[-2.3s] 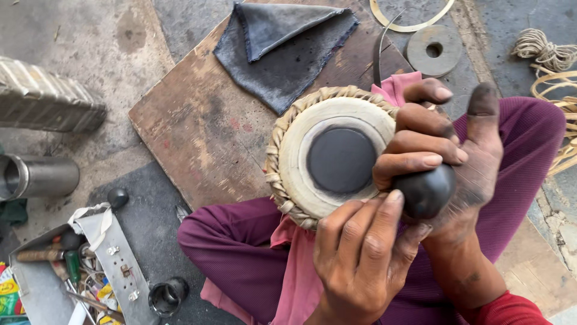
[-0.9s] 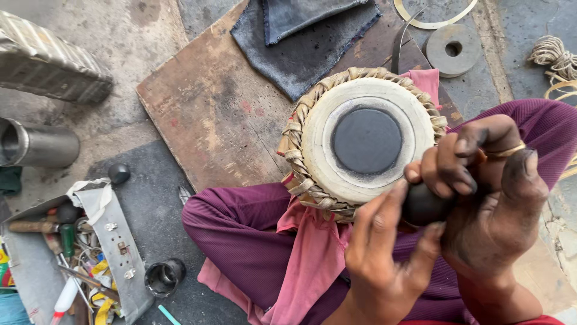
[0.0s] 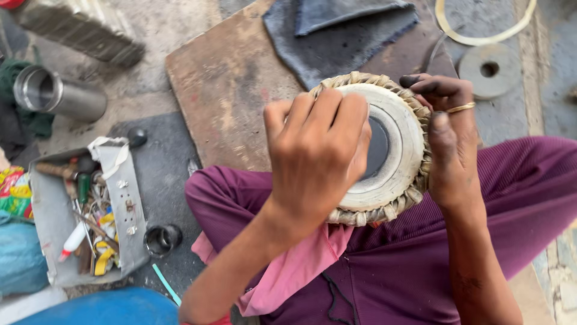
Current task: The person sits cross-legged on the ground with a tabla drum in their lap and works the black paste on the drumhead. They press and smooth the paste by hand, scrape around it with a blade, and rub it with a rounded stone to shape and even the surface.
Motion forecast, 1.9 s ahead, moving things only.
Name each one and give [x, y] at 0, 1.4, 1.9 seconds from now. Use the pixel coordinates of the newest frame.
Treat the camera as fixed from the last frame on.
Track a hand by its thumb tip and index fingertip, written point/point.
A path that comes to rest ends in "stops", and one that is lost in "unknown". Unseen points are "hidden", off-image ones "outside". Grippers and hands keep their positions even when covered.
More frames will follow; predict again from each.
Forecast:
tabla drum: [365, 149] [326, 150] [313, 141]
left hand: [359, 127]/[353, 129] [326, 46]/[320, 44] [336, 52]/[329, 51]
right hand: [443, 105]/[424, 86] [427, 95]/[405, 85] [420, 114]/[407, 94]

